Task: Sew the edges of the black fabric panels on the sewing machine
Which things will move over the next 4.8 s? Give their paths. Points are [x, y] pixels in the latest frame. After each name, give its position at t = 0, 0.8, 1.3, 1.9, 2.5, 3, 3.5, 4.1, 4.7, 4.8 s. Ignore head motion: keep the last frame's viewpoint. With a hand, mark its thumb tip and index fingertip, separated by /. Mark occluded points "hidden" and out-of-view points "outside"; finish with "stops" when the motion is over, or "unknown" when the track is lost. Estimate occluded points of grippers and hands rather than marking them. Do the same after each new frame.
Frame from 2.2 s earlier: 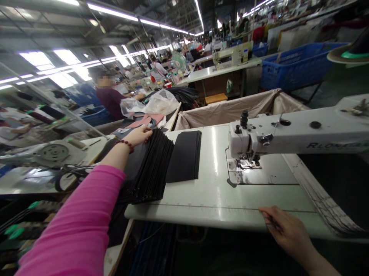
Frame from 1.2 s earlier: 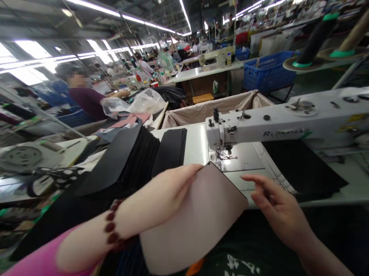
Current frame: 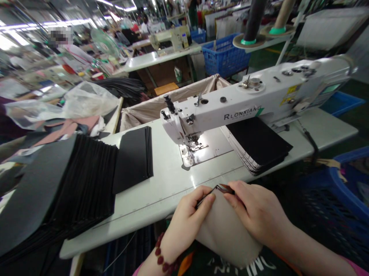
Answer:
black fabric panel with beige backing: [228, 230] [231, 234] [233, 242] [231, 248] [233, 242] [235, 243] [236, 243] [234, 245] stops
small metal thread snips: [226, 189] [226, 190] [228, 191] [228, 193] [229, 193] [229, 192] [230, 193] [241, 188] [230, 195] [230, 195]
left hand: [214, 196]/[218, 201] [215, 198]/[216, 210] [217, 201]/[220, 210] [218, 207]/[221, 215] [217, 203]/[219, 212] [218, 203]/[219, 213] [218, 203]/[219, 213] [218, 204]/[219, 216] stops
right hand: [228, 197]/[229, 194] [228, 193]/[225, 200] [232, 197]/[235, 195] [230, 197]/[239, 199] [233, 199]/[241, 205] [234, 199]/[238, 203] [235, 200]/[240, 205] [241, 187]/[239, 203] [233, 202]/[238, 205] [233, 201]/[239, 205]

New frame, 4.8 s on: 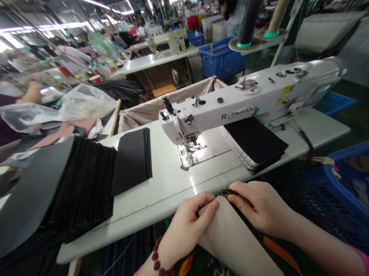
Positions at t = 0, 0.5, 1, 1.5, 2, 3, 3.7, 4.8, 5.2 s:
small metal thread snips: [229, 192] [235, 191] [228, 197] [231, 194] [230, 194] [238, 189] [237, 194] [235, 211] [244, 185]
left hand: [217, 203]/[217, 214] [219, 204]/[220, 214] [220, 206]/[223, 215] [218, 205]/[219, 215] [220, 205]/[220, 214] [220, 205]/[222, 215] [220, 206]/[220, 216] [222, 207]/[224, 217] [220, 206]/[221, 218]
right hand: [231, 199]/[237, 203] [233, 197]/[237, 202] [234, 202]/[240, 203] [236, 199]/[245, 203] [236, 198]/[244, 203] [229, 201]/[226, 195] [235, 199]/[239, 199] [233, 206]/[229, 207] [238, 188]/[246, 192]

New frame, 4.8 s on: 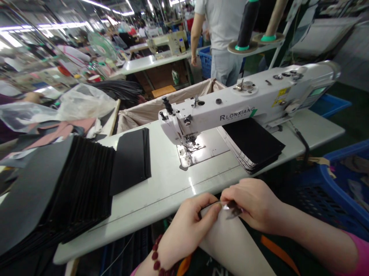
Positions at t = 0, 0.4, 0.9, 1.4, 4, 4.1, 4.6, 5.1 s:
black fabric panel with beige backing: [233, 245] [230, 244] [232, 244] [232, 244] [31, 189] stops
black fabric panel with beige backing: [254, 140] [254, 140] [254, 140] [254, 140] [252, 139] [251, 138] [183, 210] [181, 208]
small metal thread snips: [232, 209] [241, 184] [245, 176] [229, 197] [271, 160] [275, 164] [204, 181] [194, 162]
left hand: [220, 206]/[221, 215] [218, 205]/[218, 217] [219, 206]/[218, 218] [221, 206]/[221, 217] [129, 183]/[127, 174] [152, 181]/[154, 174] [177, 193]/[175, 175] [187, 183]/[185, 166]
right hand: [230, 204]/[226, 206] [235, 187]/[243, 191] [233, 182]/[235, 185] [233, 201]/[243, 204] [277, 161]/[261, 153] [278, 170]/[260, 160] [196, 185]/[189, 180] [197, 162]/[189, 154]

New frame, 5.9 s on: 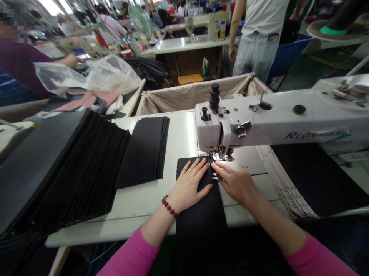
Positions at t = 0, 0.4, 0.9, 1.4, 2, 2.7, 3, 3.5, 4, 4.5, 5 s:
black fabric panel with beige backing: [201, 213] [201, 212] [202, 213] [200, 210] [200, 197] [198, 172] [196, 162] [193, 150] [191, 139] [190, 133] [189, 133]

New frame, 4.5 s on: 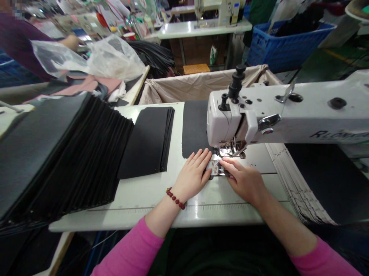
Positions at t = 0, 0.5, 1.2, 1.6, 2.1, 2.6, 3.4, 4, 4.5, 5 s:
black fabric panel with beige backing: [197, 125] [197, 125] [195, 136] [174, 190] [184, 195] [183, 196] [185, 191] [197, 231] [124, 187] [47, 142]
small metal thread snips: [226, 173] [227, 174] [230, 173] [232, 174] [260, 196] [263, 230] [254, 228] [313, 239] [361, 252] [355, 239]
left hand: [211, 170]/[213, 154] [211, 169]/[213, 154] [207, 165]/[205, 153] [194, 208]/[188, 181] [211, 235]/[211, 205] [245, 225]/[248, 227] [178, 228]/[191, 212] [112, 245]/[127, 226] unknown
right hand: [231, 174]/[221, 161] [231, 175]/[221, 162] [232, 174]/[222, 162] [234, 175]/[224, 162] [255, 198]/[247, 185] [264, 238]/[265, 241] [252, 228]/[246, 211] [297, 243]/[285, 241] [338, 242]/[315, 211] [342, 239]/[337, 208]

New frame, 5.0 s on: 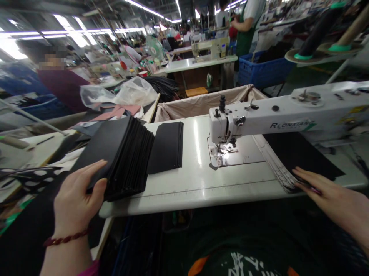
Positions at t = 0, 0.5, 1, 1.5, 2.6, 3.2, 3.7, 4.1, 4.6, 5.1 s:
black fabric panel with beige backing: [301, 156] [265, 181] [210, 212] [212, 196] [213, 190] [213, 188] [212, 178] [210, 166] [207, 153] [204, 145]
small metal thread snips: [308, 186] [265, 232] [225, 165] stops
left hand: [106, 178]/[105, 164] [227, 181]/[223, 162] [196, 189]/[197, 178] [219, 176]/[220, 159] [221, 175]/[221, 158] [220, 172]/[221, 157] [219, 170]/[221, 159] [218, 169]/[221, 159] [216, 167]/[220, 159] [215, 166]/[219, 158]
right hand: [301, 188]/[297, 170] [264, 229]/[250, 223] [229, 166]/[220, 156] stops

